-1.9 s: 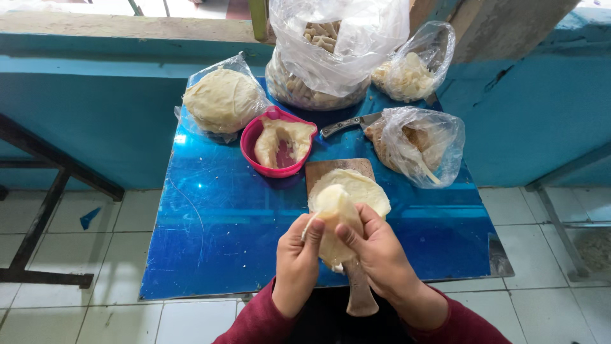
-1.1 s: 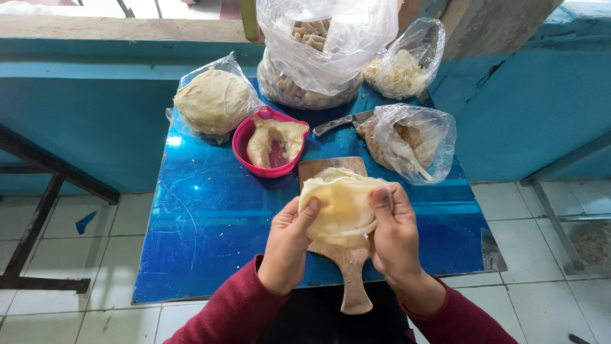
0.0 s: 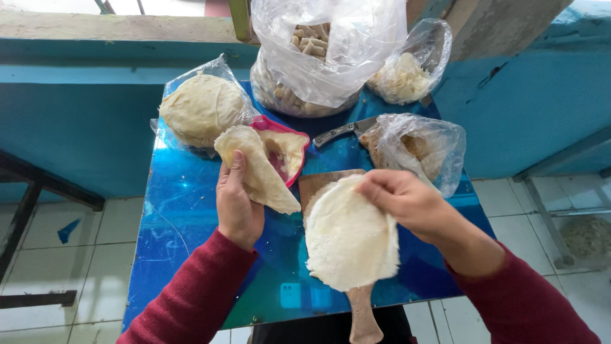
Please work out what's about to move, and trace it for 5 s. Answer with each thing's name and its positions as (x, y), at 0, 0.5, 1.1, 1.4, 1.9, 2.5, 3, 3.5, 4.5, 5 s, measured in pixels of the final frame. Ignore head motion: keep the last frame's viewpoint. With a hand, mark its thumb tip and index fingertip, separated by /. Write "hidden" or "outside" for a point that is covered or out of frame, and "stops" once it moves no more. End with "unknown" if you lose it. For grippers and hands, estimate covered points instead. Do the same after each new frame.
thin round pastry wrapper: (351, 234) (346, 220) (344, 214) (344, 221) stops
thin round pastry wrapper: (258, 170) (268, 178) (277, 185) (286, 190) (315, 189) (329, 197) (325, 193) (322, 192) (325, 198) (325, 196)
left hand: (235, 154)/(246, 140) (248, 160)/(259, 148) (259, 166)/(268, 154) (272, 172)/(283, 162) (294, 190)/(316, 180) (326, 216)/(323, 203) (323, 218)/(321, 213) (324, 217)/(317, 201) (310, 209)/(302, 189) (339, 228)/(328, 218)
right hand: (365, 188)/(356, 199) (353, 214)/(339, 190) (370, 226)/(340, 180) (376, 217)/(356, 180) (324, 232)/(334, 218) (343, 205)/(333, 203) (335, 220)/(339, 207) (335, 228)/(334, 208) (341, 217)/(340, 204) (342, 222)/(338, 200)

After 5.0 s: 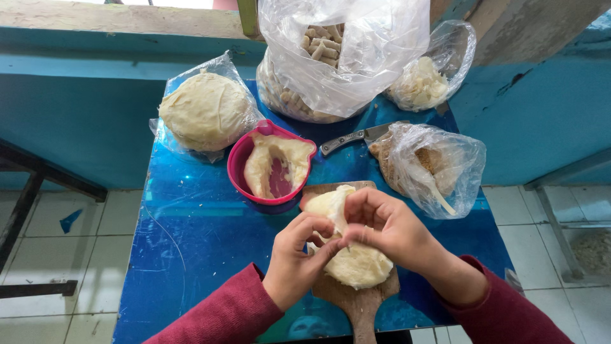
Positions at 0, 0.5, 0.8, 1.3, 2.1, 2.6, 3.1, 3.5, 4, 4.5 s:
thin round pastry wrapper: (330, 207) (345, 209) (331, 207) (316, 209) (314, 215) (321, 210) (327, 209) (325, 211) (328, 215) (319, 216)
left hand: (343, 242)/(333, 231) (326, 228)/(345, 221) (312, 212)/(330, 199) (333, 235)/(335, 214) (325, 235)/(331, 222) (324, 228)/(331, 216) (336, 239)/(323, 226) (333, 240)/(325, 228) (332, 243)/(319, 233) (331, 227)/(313, 224)
right hand: (347, 237)/(343, 212) (381, 195)/(373, 176) (372, 192)/(385, 170) (347, 237)/(347, 221) (348, 239)/(343, 226) (348, 237)/(345, 225) (343, 238)/(343, 228) (344, 233)/(345, 225) (344, 227)/(343, 213) (343, 222)/(332, 210)

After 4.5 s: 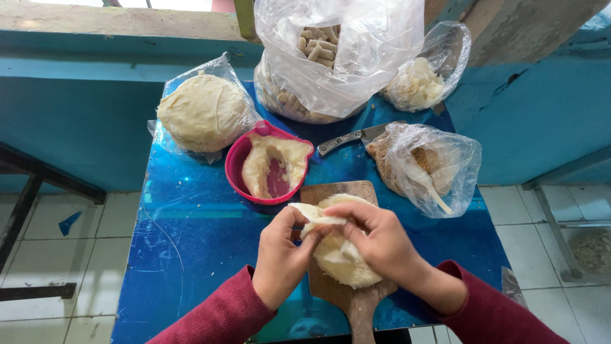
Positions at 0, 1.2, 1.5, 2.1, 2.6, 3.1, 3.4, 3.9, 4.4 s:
thin round pastry wrapper: (317, 216) (326, 219) (333, 210) (347, 253) (338, 252) (278, 242) (227, 242) (355, 330) (366, 301)
torn scrap of pastry wrapper: hidden hidden hidden hidden hidden (377, 245) (411, 229) (377, 261) (352, 246)
left hand: (328, 227)/(311, 224) (319, 222)/(320, 201) (328, 238)/(335, 218) (337, 241)/(332, 239) (313, 240)/(318, 228) (242, 234)/(254, 211) (196, 237)/(212, 206) (357, 286)/(361, 275) (364, 261)/(345, 222)
right hand: (341, 222)/(330, 210) (322, 250)/(324, 206) (342, 227)/(339, 215) (366, 234)/(369, 232) (381, 231)/(375, 214) (399, 228)/(390, 214) (423, 214)/(414, 207) (377, 228)/(370, 224) (362, 255)/(349, 221)

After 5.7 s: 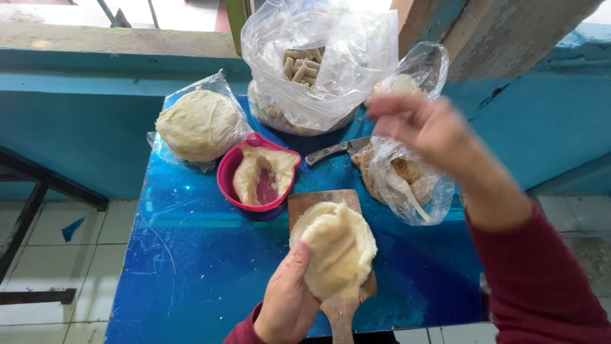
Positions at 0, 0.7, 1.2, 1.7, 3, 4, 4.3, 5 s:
thin round pastry wrapper: (334, 256) (349, 267) (336, 253) (335, 259) (337, 267) (345, 266) (350, 274) (340, 264)
left hand: (300, 241)/(333, 224) (318, 271)/(346, 249) (332, 289)/(344, 247) (337, 277)/(333, 259) (334, 285)/(327, 277) (326, 274)/(334, 248) (339, 282)/(344, 256) (314, 259)/(321, 249)
right hand: (382, 126)/(372, 108) (364, 242)/(371, 216) (348, 287)/(347, 279) (353, 283)/(352, 277) (347, 277)/(347, 257) (364, 259)/(357, 250) (350, 278)/(353, 260) (374, 258)/(365, 254)

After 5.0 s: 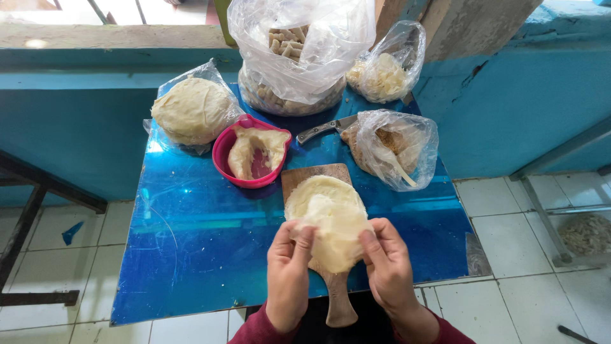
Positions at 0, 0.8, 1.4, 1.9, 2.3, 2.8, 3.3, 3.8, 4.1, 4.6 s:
thin round pastry wrapper: (334, 234) (345, 266) (336, 252) (295, 253) (218, 265) (225, 270) (237, 260) (287, 227) (328, 217) (331, 219)
thin round pastry wrapper: hidden (356, 258) (353, 251) (364, 245) (400, 208) (324, 208) (323, 215) (328, 214) hidden hidden
left hand: (309, 230)/(316, 221) (334, 239)/(330, 238) (302, 231)/(320, 239) (252, 222)/(281, 222) (178, 233)/(215, 231) (209, 243)/(225, 241) (235, 239)/(241, 236) (297, 224)/(298, 221) (319, 198)/(312, 188) (311, 208)/(299, 182)
right hand: (366, 226)/(358, 225) (351, 235)/(347, 236) (370, 225)/(358, 235) (395, 212)/(375, 217) (405, 174)/(386, 181) (328, 239)/(309, 219) (334, 198)/(344, 184) (340, 190)/(332, 172) (338, 209)/(328, 201) (343, 201)/(346, 197)

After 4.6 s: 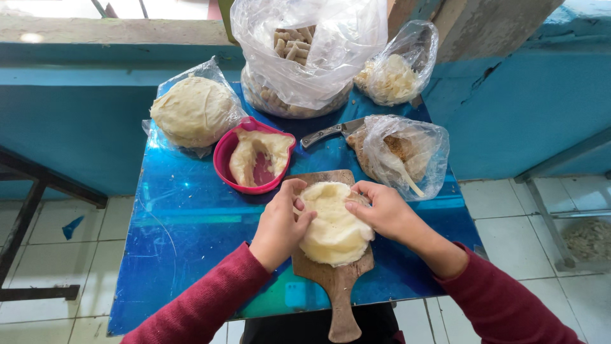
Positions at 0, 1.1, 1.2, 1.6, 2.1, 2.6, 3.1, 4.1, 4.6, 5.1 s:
left hand: (314, 213)/(302, 187) (309, 217)/(305, 189) (306, 217)/(302, 193) (310, 212)/(297, 196) (305, 207)/(300, 200) (307, 209)/(316, 184) (303, 199)/(304, 188) (208, 109)/(204, 101) (203, 96)/(197, 95) (203, 94)/(198, 85)
right hand: (347, 206)/(350, 202) (338, 254)/(337, 245) (338, 249)/(337, 242) (345, 205)/(347, 201) (337, 190)/(340, 187) (326, 198)/(313, 181) (321, 187)/(324, 186) (402, 43)/(411, 19) (394, 93)/(396, 73) (369, 141)/(368, 120)

